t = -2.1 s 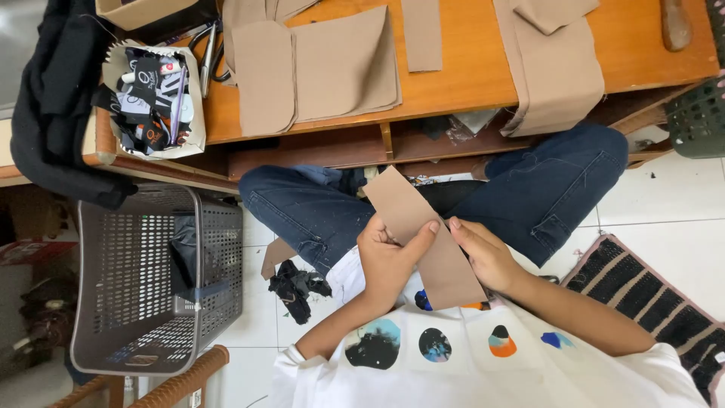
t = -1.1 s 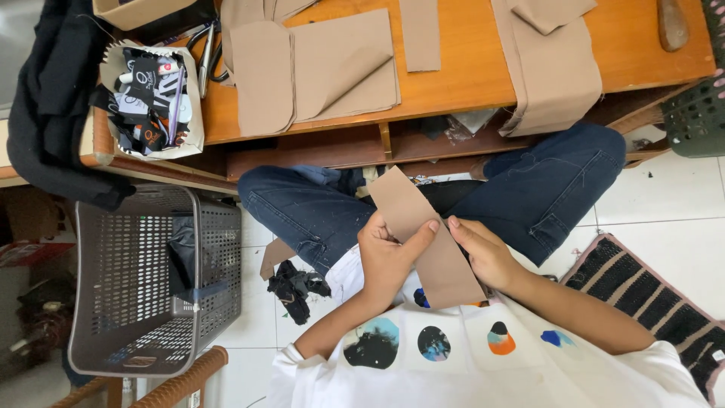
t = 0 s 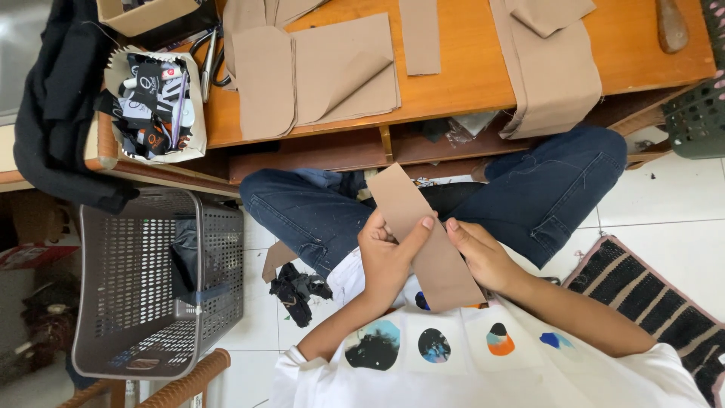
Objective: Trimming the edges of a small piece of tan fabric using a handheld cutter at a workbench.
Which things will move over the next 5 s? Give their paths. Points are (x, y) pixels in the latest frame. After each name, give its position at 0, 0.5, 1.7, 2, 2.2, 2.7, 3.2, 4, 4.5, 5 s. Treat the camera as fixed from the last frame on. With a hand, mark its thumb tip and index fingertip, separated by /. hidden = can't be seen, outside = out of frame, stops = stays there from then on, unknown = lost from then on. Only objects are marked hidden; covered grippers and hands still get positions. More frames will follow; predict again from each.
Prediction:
left hand: (435, 217)/(419, 213) (434, 222)/(419, 216) (436, 224)/(420, 218) (439, 222)/(423, 218) (439, 224)/(424, 219) (440, 227)/(425, 226) stops
right hand: (453, 227)/(437, 252) (453, 226)/(438, 238) (460, 220)/(439, 248) (460, 222)/(441, 245) (457, 221)/(440, 241) (460, 221)/(440, 248) (461, 221)/(441, 248) (452, 214)/(456, 253) (456, 212)/(459, 251) (460, 209)/(461, 248)

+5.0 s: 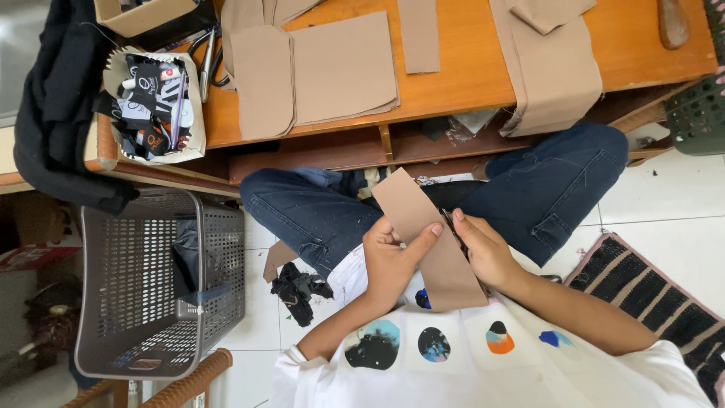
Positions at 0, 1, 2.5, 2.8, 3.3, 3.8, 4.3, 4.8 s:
left hand: (442, 230)/(428, 227) (444, 227)/(429, 215) (446, 225)/(429, 213) (432, 214)/(424, 213) (422, 214)/(416, 216) (417, 226)/(408, 230) stops
right hand: (460, 208)/(461, 247) (466, 214)/(443, 245) (466, 209)/(443, 244) (464, 212)/(442, 245) (436, 238)/(433, 253) (449, 219)/(429, 228) (450, 228)/(425, 244) (452, 224)/(432, 234)

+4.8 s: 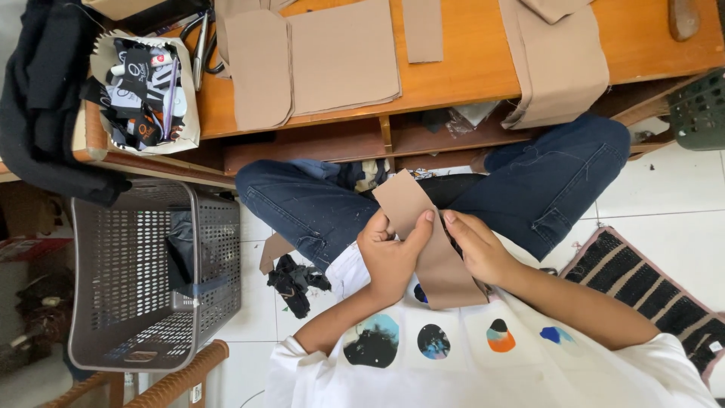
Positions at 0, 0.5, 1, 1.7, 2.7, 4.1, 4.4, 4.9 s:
small tan fabric strip: (431, 239) (430, 240) (430, 240) (431, 240) (432, 239) (434, 240) (434, 240) (390, 208)
black thread snips: (451, 236) (450, 236) (450, 236) (451, 235) (450, 237) (455, 236) (454, 239) (444, 220)
left hand: (425, 220)/(414, 223) (423, 219)/(413, 226) (427, 216)/(418, 223) (428, 217)/(421, 221) (436, 217)/(425, 221) (433, 224)/(425, 230) (433, 224)/(425, 230) (362, 196)/(371, 223)
right hand: (454, 219)/(433, 228) (458, 222)/(433, 238) (458, 217)/(434, 239) (458, 217)/(440, 232) (451, 206)/(451, 243) (459, 205)/(459, 239) (454, 206)/(453, 239) (425, 239)/(422, 230)

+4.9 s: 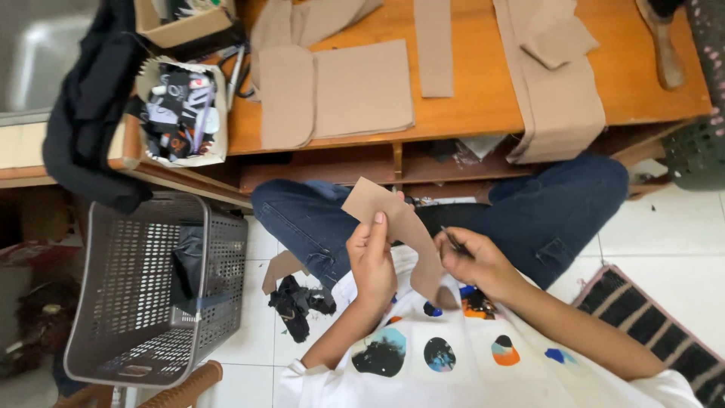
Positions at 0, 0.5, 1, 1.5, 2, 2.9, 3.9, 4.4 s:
small tan fabric strip: (406, 227) (361, 225) (395, 219) (399, 210) (396, 209) (395, 244) (443, 217) (440, 240)
black thread snips: (455, 241) (449, 253) (454, 259) (462, 260) (464, 257) (472, 307) (537, 229) (532, 213)
left hand: (380, 214)/(387, 240) (343, 191)/(372, 170) (339, 212)/(406, 139) (323, 139)/(400, 108) (338, 144)/(399, 110) (344, 321)/(379, 180) (468, 251)/(442, 200) (462, 232)/(453, 213)
right hand: (437, 258)/(434, 250) (425, 261)/(437, 264) (423, 273)/(456, 268) (432, 268)/(461, 270) (433, 263)/(462, 266) (436, 251)/(464, 288) (476, 220)/(521, 253) (476, 216)/(518, 243)

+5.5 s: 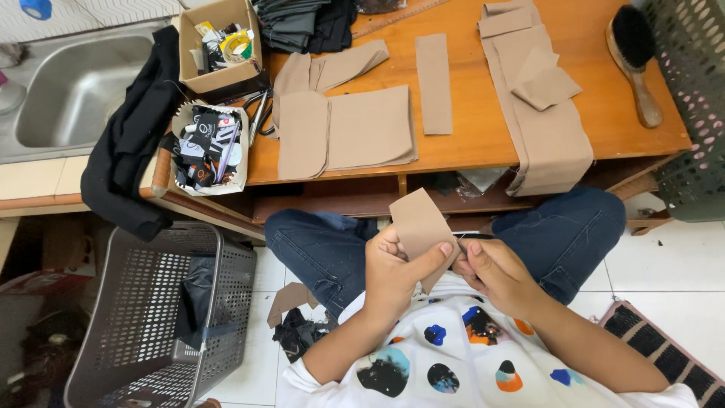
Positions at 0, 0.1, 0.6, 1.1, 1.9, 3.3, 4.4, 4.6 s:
small tan fabric strip: (425, 232) (425, 233) (424, 234) (425, 236) (428, 234) (375, 203) (427, 174) (418, 168)
black thread snips: (467, 249) (467, 250) (463, 249) (466, 254) hidden (457, 239) (454, 188) (463, 197)
left hand: (451, 249)/(436, 233) (449, 249)/(434, 233) (450, 248)/(433, 234) (451, 245)/(436, 235) (453, 245)/(438, 236) (315, 232)/(345, 173) (425, 183)/(435, 181) (406, 158)/(424, 146)
right hand: (471, 235)/(472, 279) (470, 235)/(473, 278) (470, 235)/(475, 279) (467, 234)/(471, 275) (468, 230)/(472, 272) (416, 246)/(438, 202) (428, 193)/(433, 199) (439, 200)/(442, 207)

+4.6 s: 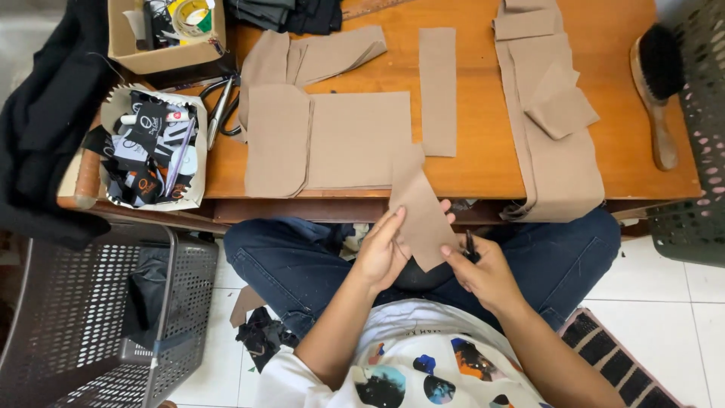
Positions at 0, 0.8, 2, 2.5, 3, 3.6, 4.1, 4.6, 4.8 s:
small tan fabric strip: (421, 212) (405, 249) (408, 260) (403, 260) (410, 254) (403, 264) (427, 282) (415, 264) (414, 257)
black thread snips: (470, 248) (479, 268) (507, 269) (496, 266) (510, 259) (580, 230) (484, 280) (494, 285) (500, 269)
left hand: (411, 204)/(432, 190) (410, 251)/(423, 205) (434, 279)/(435, 221) (418, 264)/(429, 216) (416, 257)/(426, 210) (441, 290)/(404, 220) (442, 302)/(440, 304) (411, 261)/(413, 249) (422, 263)/(424, 255)
right hand: (442, 249)/(444, 257) (442, 271)/(443, 260) (481, 275)/(471, 267) (457, 275)/(455, 265) (473, 264)/(470, 258) (540, 221)/(556, 185) (445, 293)/(445, 284) (460, 284)/(456, 274) (460, 267)/(457, 255)

